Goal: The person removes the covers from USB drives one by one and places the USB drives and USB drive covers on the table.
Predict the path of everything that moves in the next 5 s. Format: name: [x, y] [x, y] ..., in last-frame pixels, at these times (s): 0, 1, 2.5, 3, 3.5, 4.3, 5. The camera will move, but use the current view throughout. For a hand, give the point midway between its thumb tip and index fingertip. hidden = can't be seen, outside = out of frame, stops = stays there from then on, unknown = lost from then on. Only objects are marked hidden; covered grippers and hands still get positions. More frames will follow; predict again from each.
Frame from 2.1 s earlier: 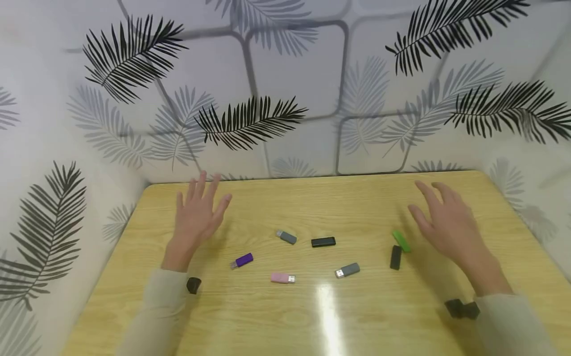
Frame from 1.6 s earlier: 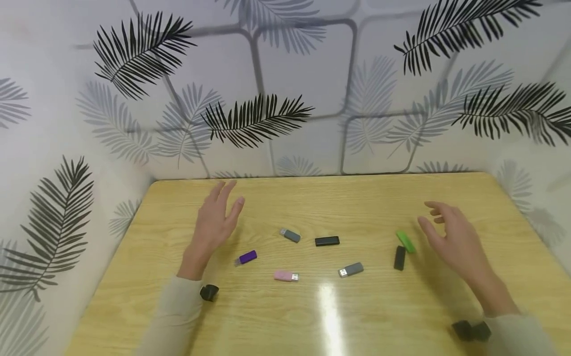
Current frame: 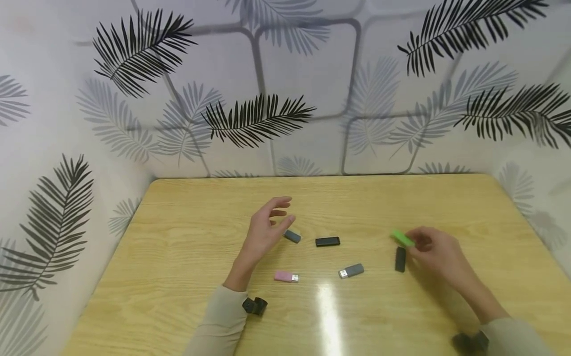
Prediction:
green USB drive: [406, 240] [370, 226] [332, 223] [332, 221] [330, 221] [331, 222] [343, 216]
green USB cap: [396, 233] [361, 219] [319, 222] [319, 220] [317, 220] [318, 221] [300, 214]
left hand: [294, 206] [313, 210] [321, 220] [322, 219] [320, 219] [320, 220] [303, 212]
right hand: [399, 238] [368, 223] [330, 222] [330, 220] [328, 221] [329, 222] [342, 216]

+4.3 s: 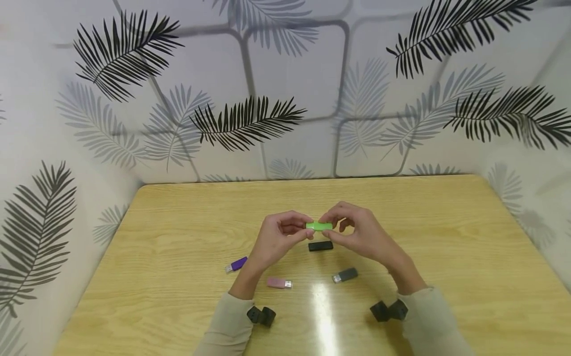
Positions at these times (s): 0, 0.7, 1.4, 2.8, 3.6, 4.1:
green USB drive: [323, 226] [335, 220] [330, 216] [321, 196] stops
green USB cap: [310, 225] [292, 218] [288, 216] [299, 196] stops
left hand: [312, 224] [295, 216] [291, 214] [300, 195] stops
right hand: [321, 226] [334, 219] [330, 215] [321, 195] stops

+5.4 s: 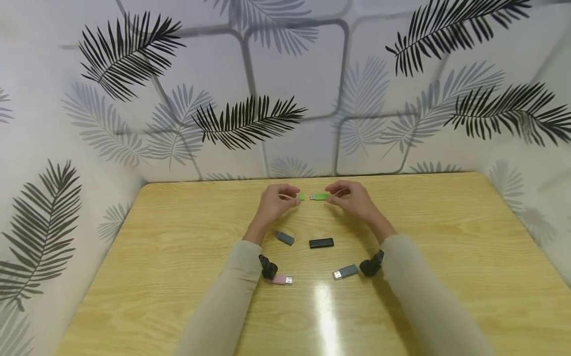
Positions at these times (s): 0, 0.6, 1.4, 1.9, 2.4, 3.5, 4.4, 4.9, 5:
gray USB drive: [285, 238] [285, 238] [285, 238] [285, 238] [288, 238] [300, 233] [308, 233] [326, 221] [328, 220]
clear USB cap: hidden [277, 234] hidden hidden [278, 238] [289, 233] [296, 233] [280, 223] [280, 223]
left hand: [299, 195] [296, 201] [287, 217] [283, 227] [283, 233] [293, 231] [300, 231] [283, 221] [284, 221]
right hand: [326, 194] [328, 196] [328, 207] [325, 211] [318, 216] [301, 231] [306, 232] [323, 221] [325, 220]

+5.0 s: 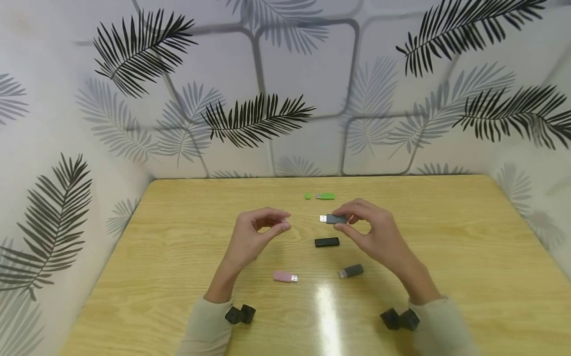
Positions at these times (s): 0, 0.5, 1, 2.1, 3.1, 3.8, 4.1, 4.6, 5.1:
gray USB drive: [335, 219] [344, 214] [346, 214] [340, 209] [331, 203] [328, 206] stops
clear USB cap: [287, 221] [289, 223] [294, 224] [301, 212] [308, 206] stops
left hand: [291, 219] [292, 219] [297, 220] [304, 210] [309, 204] stops
right hand: [332, 219] [342, 214] [343, 213] [338, 209] [330, 203] [327, 205] [327, 206] [327, 204] [330, 201]

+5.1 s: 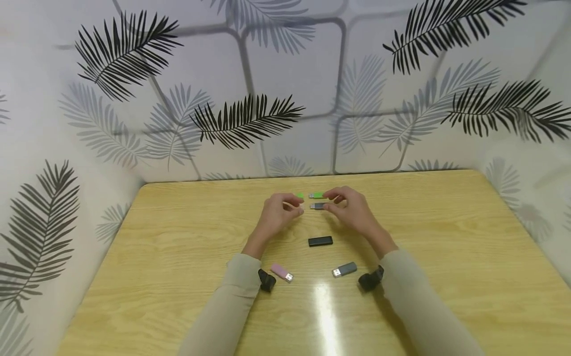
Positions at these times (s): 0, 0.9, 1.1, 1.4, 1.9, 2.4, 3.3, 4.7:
left hand: [304, 204] [308, 214] [311, 214] [315, 217] [323, 223] [333, 229] [356, 243] [371, 249]
right hand: [322, 200] [338, 209] [342, 213] [347, 219] [363, 227] [378, 237] [384, 251] [381, 253]

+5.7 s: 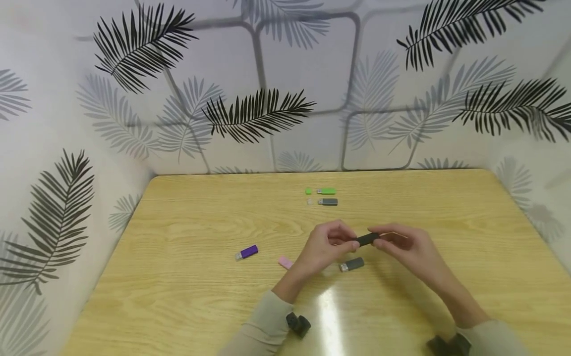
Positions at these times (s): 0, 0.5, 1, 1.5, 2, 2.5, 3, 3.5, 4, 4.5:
black USB drive: [367, 238] [352, 229] [341, 226] [332, 234] [328, 234] [326, 225] [328, 226] [332, 229] stops
left hand: [354, 238] [341, 231] [335, 225] [327, 224] [322, 226] [320, 218] [322, 223] [325, 226] stops
right hand: [367, 232] [353, 220] [341, 214] [332, 221] [328, 225] [329, 224] [333, 222] [333, 226] [334, 230] [337, 230]

